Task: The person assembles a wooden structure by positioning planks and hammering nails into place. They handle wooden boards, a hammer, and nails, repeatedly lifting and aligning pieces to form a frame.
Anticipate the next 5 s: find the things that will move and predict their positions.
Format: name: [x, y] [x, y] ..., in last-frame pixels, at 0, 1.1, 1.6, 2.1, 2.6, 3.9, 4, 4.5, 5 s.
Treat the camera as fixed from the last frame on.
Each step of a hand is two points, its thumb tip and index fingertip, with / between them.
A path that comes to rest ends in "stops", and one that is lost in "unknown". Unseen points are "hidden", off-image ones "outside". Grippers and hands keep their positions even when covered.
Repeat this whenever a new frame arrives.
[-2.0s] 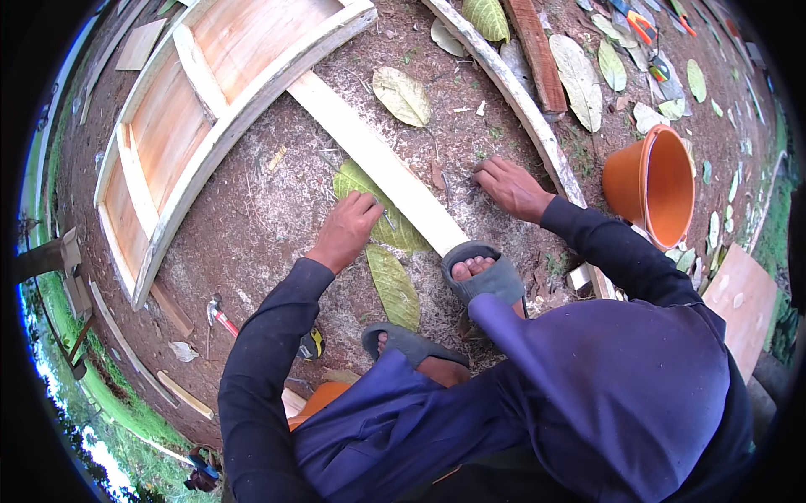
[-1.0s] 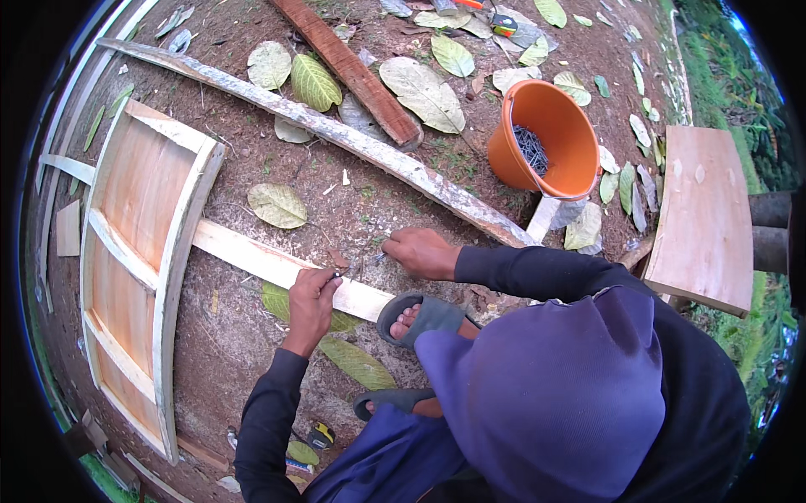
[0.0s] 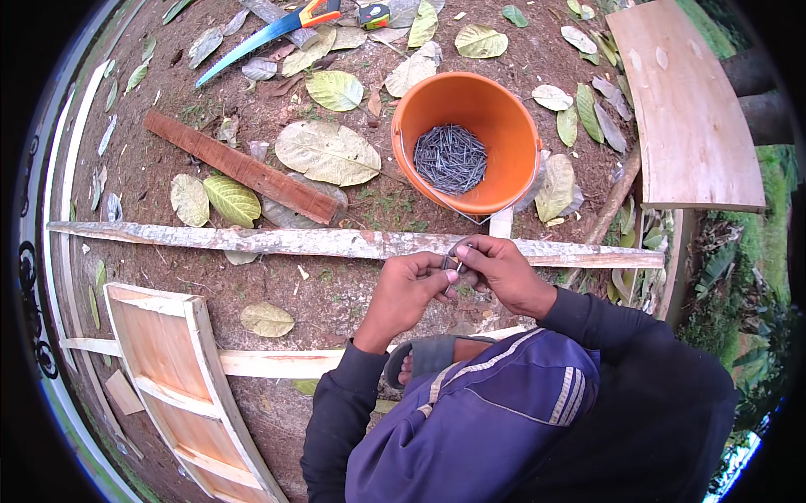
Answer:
orange plastic bucket of nails: outside outside outside outside outside [471, 478] [474, 481] outside outside
small bunch of steel nails: [458, 265] [351, 336] [348, 321] [464, 251] [334, 412] hidden hidden hidden hidden
dark steel nail: [446, 260] [318, 450] hidden hidden hidden hidden hidden hidden hidden
left hand: [454, 271]/[457, 267] [324, 448]/[320, 445] [383, 463]/[381, 457] [390, 425]/[393, 417] [405, 493]/[400, 486] [502, 480]/[496, 469] [507, 484]/[502, 470] outside [406, 443]/[389, 456]
right hand: [464, 246]/[455, 254] [373, 333]/[362, 335] [372, 322]/[368, 317] [478, 225]/[454, 239] [350, 412]/[336, 407] [247, 477]/[240, 473] [248, 475]/[242, 473] [328, 473]/[326, 475] [349, 476]/[355, 479]

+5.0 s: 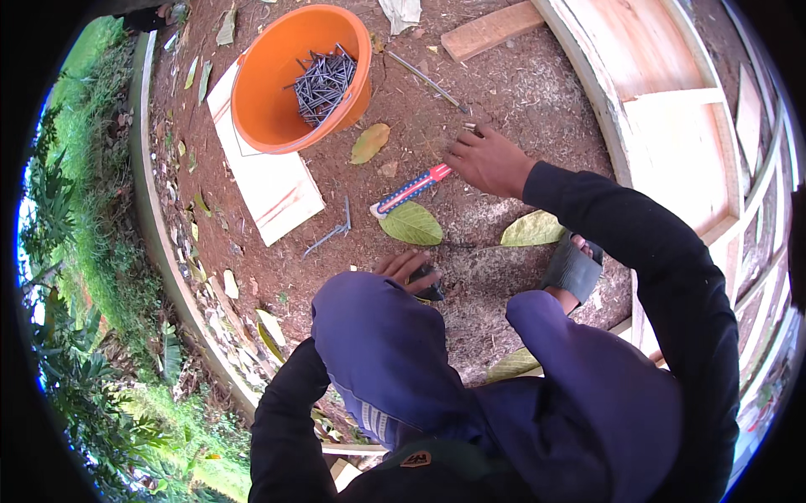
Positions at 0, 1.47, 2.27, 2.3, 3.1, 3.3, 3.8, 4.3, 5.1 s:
orange plastic bucket of nails: [302, 79] [302, 79] [297, 62] [300, 49] outside stops
claw hammer with red and blue handle: [428, 179] [418, 165] [622, 269] [623, 286] [558, 320] [542, 327] [503, 343] stops
wooden frame with plywood panel: [674, 132] [674, 132] [674, 132] [674, 132] [674, 132] [674, 132] [640, 162] [705, 160] [615, 127]
left hand: [422, 303]/[433, 270] [336, 480]/[340, 471] [269, 38]/[271, 40] [270, 28]/[272, 30] outside outside outside unknown
right hand: [467, 167]/[452, 155] [457, 160]/[449, 147] [587, 299]/[599, 286] [579, 309]/[592, 298] [667, 295]/[670, 309] [703, 255]/[705, 278] [699, 242]/[694, 260] [748, 339]/[733, 350] [725, 380]/[722, 378]

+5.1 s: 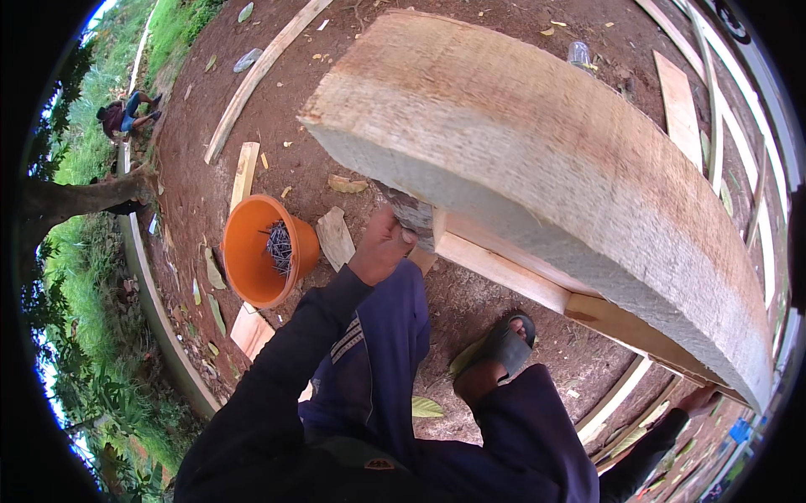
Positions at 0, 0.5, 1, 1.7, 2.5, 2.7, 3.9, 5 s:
wooden frame with plywood panel: [554, 239] [567, 317] [621, 336] [583, 256] [612, 337] [624, 324] [624, 309] [624, 309]
left hand: [416, 237]/[420, 209] [425, 274]/[425, 221] [430, 239]/[437, 206] [386, 203]/[383, 197] [457, 272]/[434, 202] [470, 263]/[445, 194] [303, 243]/[306, 241] [322, 228]/[320, 226]
right hand: [719, 386]/[720, 380] [714, 423]/[722, 419] [573, 465]/[578, 436] [509, 447]/[509, 450] [522, 420]/[528, 417] [522, 429]/[518, 427] [499, 474]/[503, 469] [499, 463]/[495, 470]

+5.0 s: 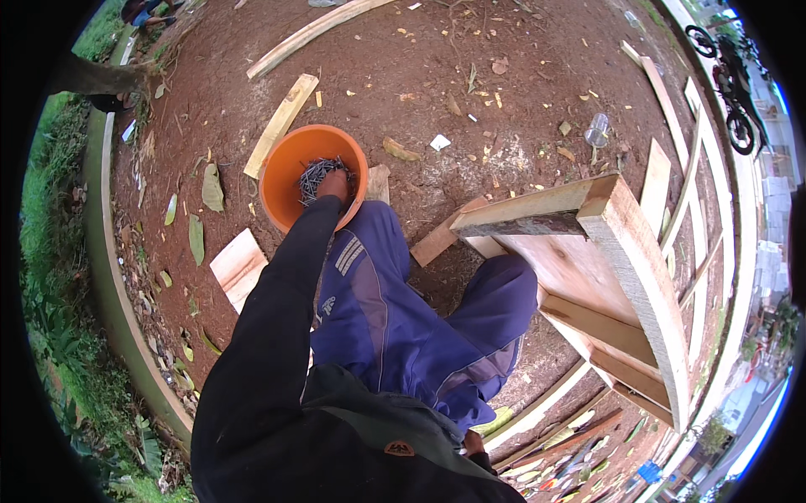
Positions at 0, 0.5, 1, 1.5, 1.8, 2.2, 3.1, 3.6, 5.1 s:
claw hammer with red and blue handle: hidden hidden [508, 370] [517, 363] [532, 375] [606, 349] [648, 326] [674, 312] [649, 167]
long steel nail: hidden hidden [328, 150] [312, 167] [318, 163] [472, 136] [458, 324] [452, 370] [472, 285]
left hand: [345, 180]/[341, 178] [336, 158]/[331, 155] [322, 147]/[323, 144] [317, 155]/[318, 146] [326, 161]/[338, 158] [495, 135]/[480, 154] [452, 345]/[435, 337] [443, 373]/[439, 365] [474, 300]/[469, 299]
right hand: [461, 433]/[457, 438] [460, 424]/[457, 430] [494, 395]/[488, 395] [503, 392]/[496, 391] [502, 401]/[504, 397] [569, 400]/[568, 386] [618, 372]/[604, 371] [651, 385]/[649, 372] [703, 275]/[707, 233]

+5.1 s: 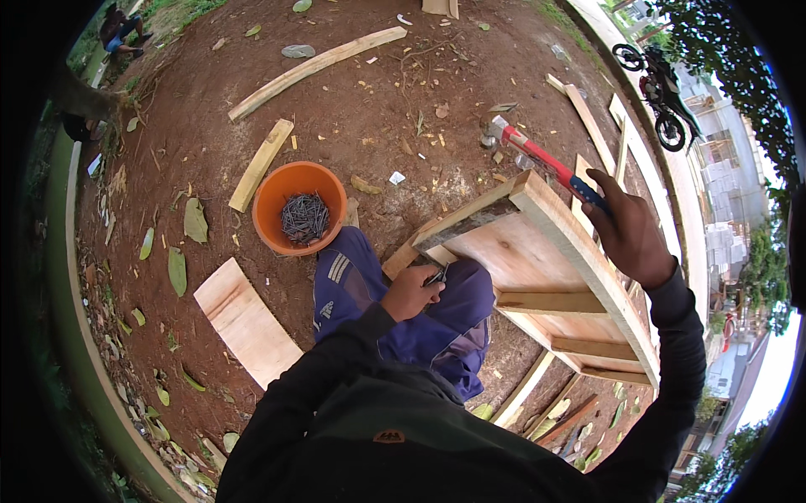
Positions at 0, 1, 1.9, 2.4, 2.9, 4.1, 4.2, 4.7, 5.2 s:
claw hammer with red and blue handle: [547, 160] [584, 261] [616, 211] [648, 195] [671, 185] [602, 235] [595, 248] [588, 235] [595, 244]
long steel nail: [440, 275] [545, 156] [551, 161] [551, 160] [552, 161] [547, 168] stops
left hand: [443, 287]/[439, 287] [533, 169]/[528, 167] [534, 172]/[522, 169] [535, 170]/[522, 169] [535, 171]/[524, 169] [502, 140]/[507, 159] [503, 139]/[507, 160] [505, 141]/[506, 159] [397, 176]/[401, 175]
right hand: [594, 209]/[591, 186] [570, 313]/[558, 312] [617, 273]/[619, 277] [641, 261]/[640, 265] [654, 255]/[648, 262] [594, 280]/[573, 290] [587, 284]/[564, 288] [571, 286]/[559, 290] [588, 296]/[578, 302]

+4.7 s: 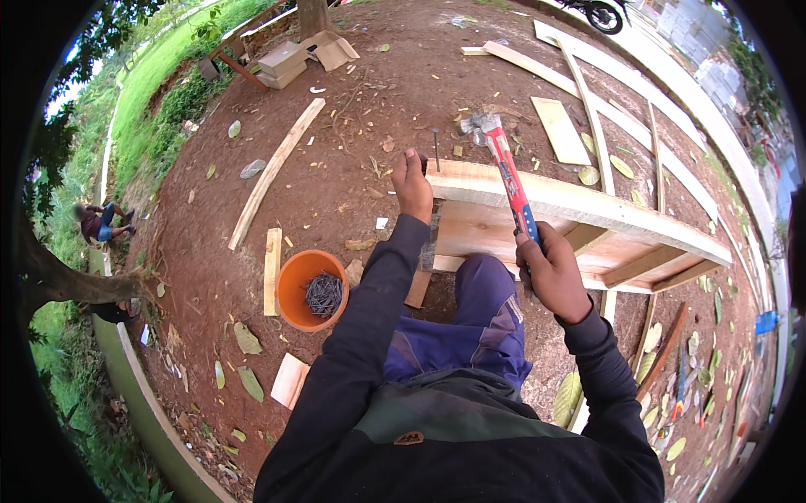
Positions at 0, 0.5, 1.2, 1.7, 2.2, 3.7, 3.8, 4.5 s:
claw hammer with red and blue handle: [510, 180] [533, 180] [525, 148] [514, 140] [623, 46] [514, 125] [516, 129] [613, 57]
left hand: [408, 149]/[424, 162] [364, 227]/[367, 224] [428, 161]/[432, 149] [437, 156]/[440, 160] [437, 159]/[441, 158] [397, 158]/[428, 158] [399, 157]/[429, 159] [403, 164]/[422, 169]
right hand: [521, 236]/[518, 245] [554, 233]/[554, 242] [546, 213]/[549, 222] [549, 200]/[562, 200] [617, 93]/[608, 133] [554, 176]/[573, 191] [551, 184]/[569, 197] [595, 129]/[593, 143]

